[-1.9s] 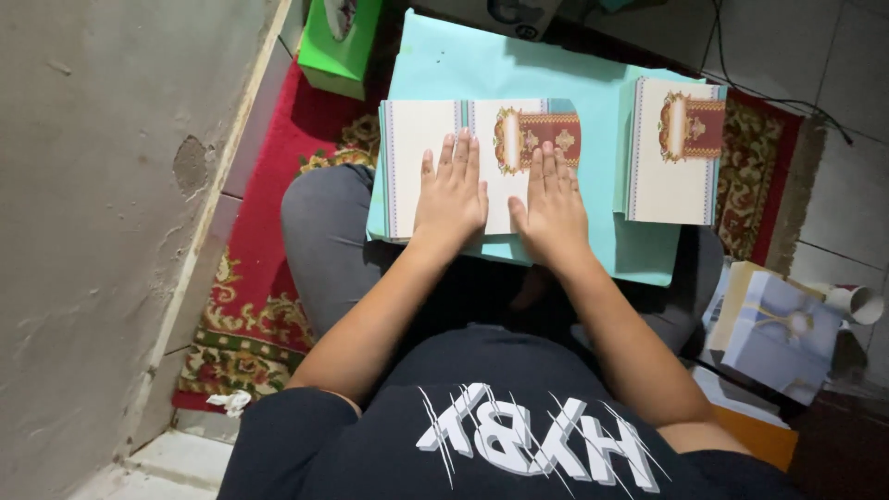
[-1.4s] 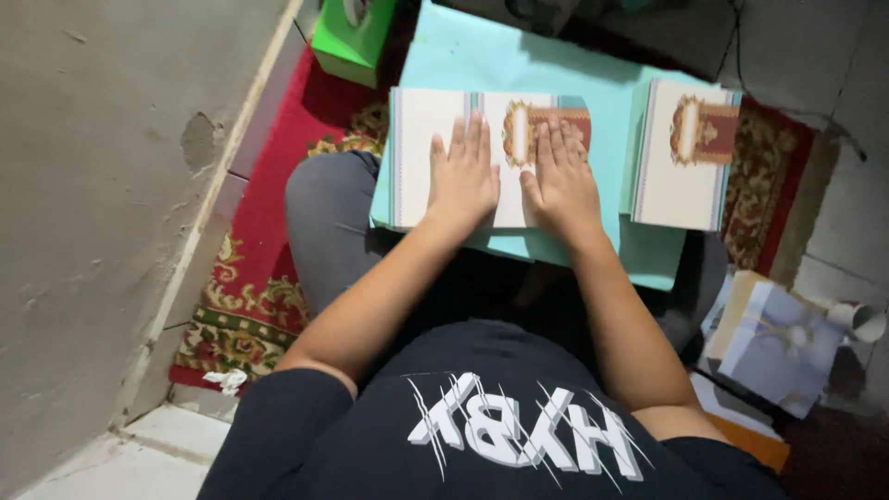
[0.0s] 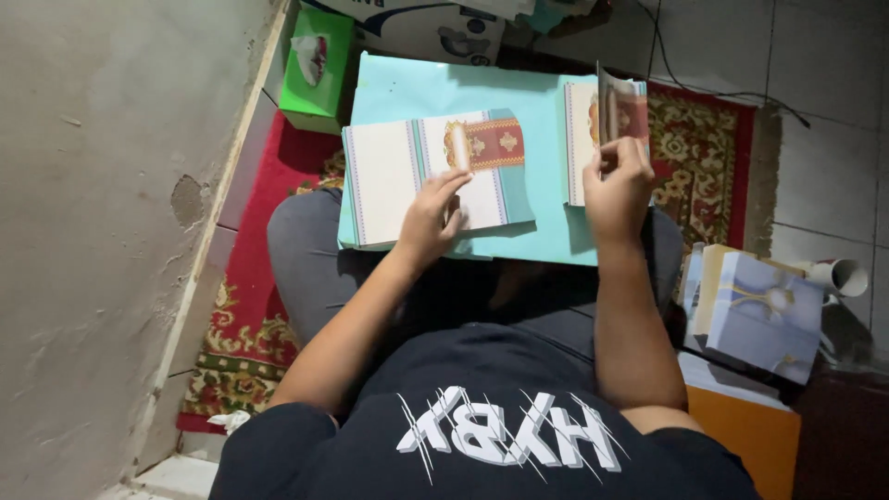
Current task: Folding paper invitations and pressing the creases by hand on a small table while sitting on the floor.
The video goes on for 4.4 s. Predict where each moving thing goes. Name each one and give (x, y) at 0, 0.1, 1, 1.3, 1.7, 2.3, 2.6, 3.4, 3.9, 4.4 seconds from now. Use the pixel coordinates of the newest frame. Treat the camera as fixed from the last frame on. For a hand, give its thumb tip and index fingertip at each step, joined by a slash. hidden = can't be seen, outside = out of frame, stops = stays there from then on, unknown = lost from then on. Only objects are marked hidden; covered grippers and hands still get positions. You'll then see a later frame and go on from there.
cream invitation with maroon and gold ornament: (611, 122) (599, 122) (424, 199) (430, 205) (437, 179) stops
left hand: (458, 210)/(471, 176) (467, 209)/(477, 176) (389, 198)/(404, 179) (375, 191)/(410, 170) (380, 186)/(350, 162) (399, 187)/(350, 146) (399, 190)/(379, 159) (439, 198)/(384, 159) (440, 201)/(386, 160) (444, 197)/(402, 162)
right hand: (596, 161)/(596, 164) (581, 168)/(580, 173) (458, 212)/(452, 188) (446, 222)/(452, 191) (497, 189)/(505, 181) (496, 184)/(504, 179) (495, 184)/(506, 177) (447, 158)/(450, 140) (461, 160)/(476, 127) (478, 195)/(486, 151)

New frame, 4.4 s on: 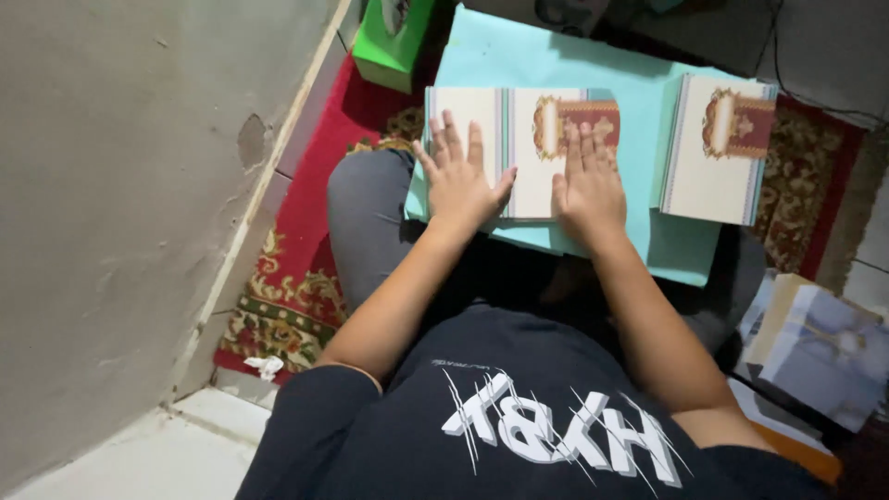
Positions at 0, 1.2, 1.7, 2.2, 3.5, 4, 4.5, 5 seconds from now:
cream invitation with maroon and gold ornament: (720, 150) (720, 150) (720, 150) (720, 150) (717, 145) (707, 145) (533, 199) (528, 200)
left hand: (519, 173)/(480, 126) (528, 155)/(514, 112) (528, 157)/(516, 113) (525, 115)/(508, 70) (523, 182)/(518, 140) (524, 183)/(518, 141) (524, 188)/(529, 166) (497, 178)/(509, 172)
right hand: (557, 176)/(575, 129) (556, 128)/(583, 88) (560, 163)/(584, 122) (558, 142)/(586, 98) (680, 173)/(692, 176) (694, 167)/(693, 169) (537, 231)/(528, 233) (590, 201)/(559, 201)

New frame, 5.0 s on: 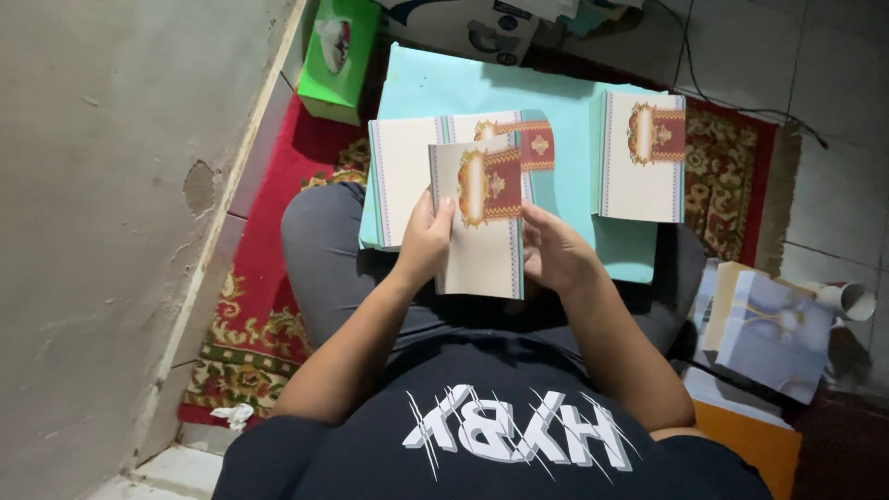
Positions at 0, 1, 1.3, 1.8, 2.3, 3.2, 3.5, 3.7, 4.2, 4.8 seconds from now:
cream invitation with maroon and gold ornament: (478, 217) (489, 203) (473, 184) (467, 182) (463, 181) stops
left hand: (443, 199)/(454, 192) (455, 207)/(449, 171) (392, 194)/(374, 163) (430, 202)/(392, 167) (460, 210)/(397, 168) (460, 207)/(410, 165) (461, 209)/(411, 165) (461, 207)/(411, 164) (457, 155)/(441, 121) (456, 186)/(447, 150)
right hand: (532, 211)/(504, 214) (503, 203)/(506, 203) (534, 186)/(544, 183) (530, 181)/(539, 176) (520, 180)/(537, 183) (484, 197)/(508, 154) (481, 153)/(508, 119) (492, 190)/(511, 149) (494, 198)/(513, 155) (491, 188)/(510, 147)

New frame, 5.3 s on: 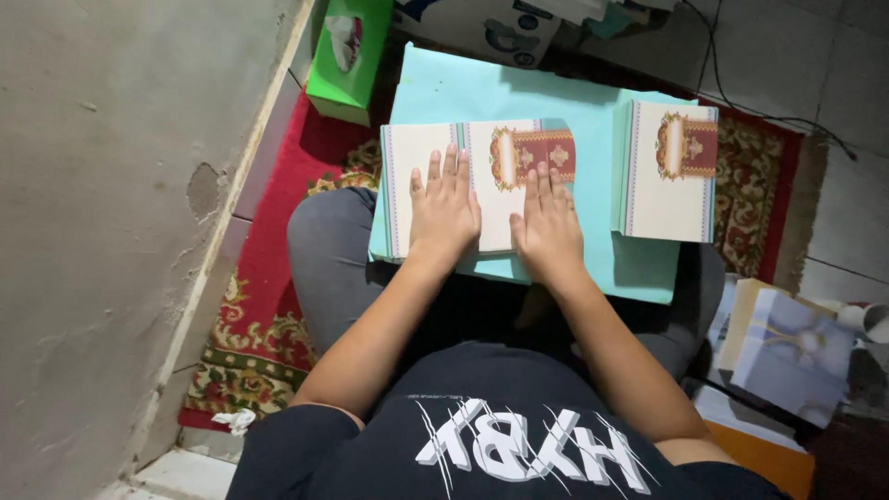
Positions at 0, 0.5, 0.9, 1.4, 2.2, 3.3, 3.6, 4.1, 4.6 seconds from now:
cream invitation with maroon and gold ornament: (671, 171) (671, 171) (671, 171) (671, 171) (671, 171) (503, 212) (508, 214) (505, 179) (491, 188)
left hand: (473, 194)/(465, 155) (472, 193)/(465, 154) (482, 153)/(459, 111) (481, 189)/(472, 150) (485, 190)/(485, 151) (491, 228)/(490, 189) (510, 248)/(489, 178) (424, 201)/(423, 167) (427, 211)/(413, 184)
right hand: (513, 214)/(532, 170) (512, 187)/(531, 146) (514, 205)/(531, 162) (512, 205)/(528, 161) (644, 200)/(713, 181) (503, 243)/(531, 200) (502, 244)/(530, 186) (589, 199)/(588, 170) (565, 204)/(568, 176)

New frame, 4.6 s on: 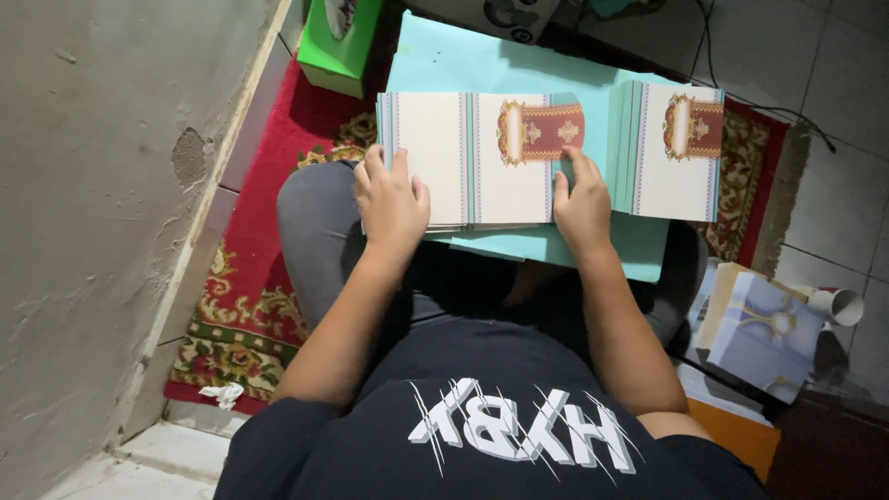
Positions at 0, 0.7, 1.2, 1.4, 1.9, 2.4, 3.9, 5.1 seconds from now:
left hand: (418, 184)/(403, 155) (466, 192)/(401, 142) (462, 184)/(440, 137) (478, 155)/(478, 119) (482, 157)/(481, 115) (482, 160)/(477, 116) (478, 179)/(470, 136) (474, 177)/(468, 132)
right hand: (560, 177)/(563, 148) (538, 182)/(554, 149) (507, 178)/(523, 130) (505, 175)/(522, 129) (499, 158)/(524, 117) (494, 130)/(523, 89) (498, 171)/(523, 126) (652, 156)/(725, 137)

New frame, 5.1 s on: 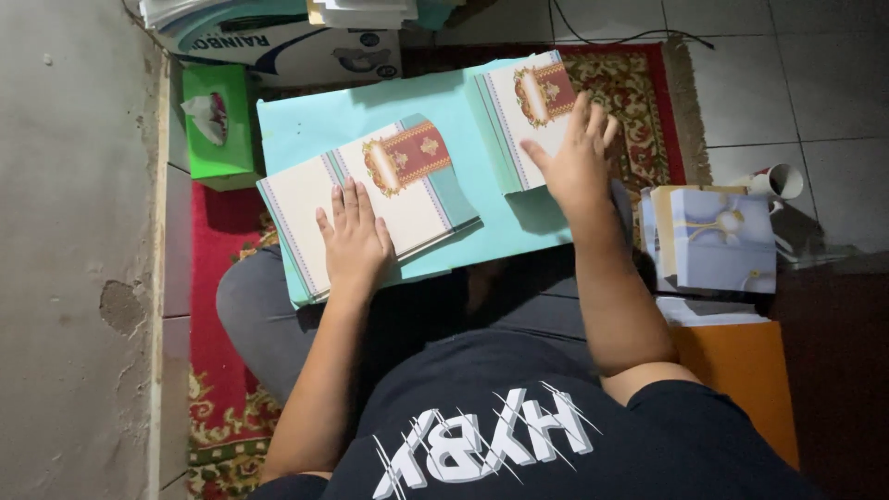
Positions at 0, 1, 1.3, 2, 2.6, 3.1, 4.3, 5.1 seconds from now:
cream invitation with maroon and gold ornament: (539, 119) (530, 138) (533, 135) (508, 125) (421, 209) (392, 215) (360, 214) (362, 212)
left hand: (381, 223)/(357, 187) (381, 222)/(364, 187) (381, 222)/(366, 187) (382, 223)/(368, 189) (403, 226)/(419, 187) (395, 230)/(382, 186) (352, 236)/(304, 219) (356, 234)/(316, 210)
right hand: (524, 139)/(578, 95) (583, 130)/(584, 126) (581, 128)/(579, 120) (536, 142)/(545, 122) (440, 220)/(436, 165) (397, 237)/(422, 143) (426, 208)/(435, 177) (389, 192)/(395, 152)

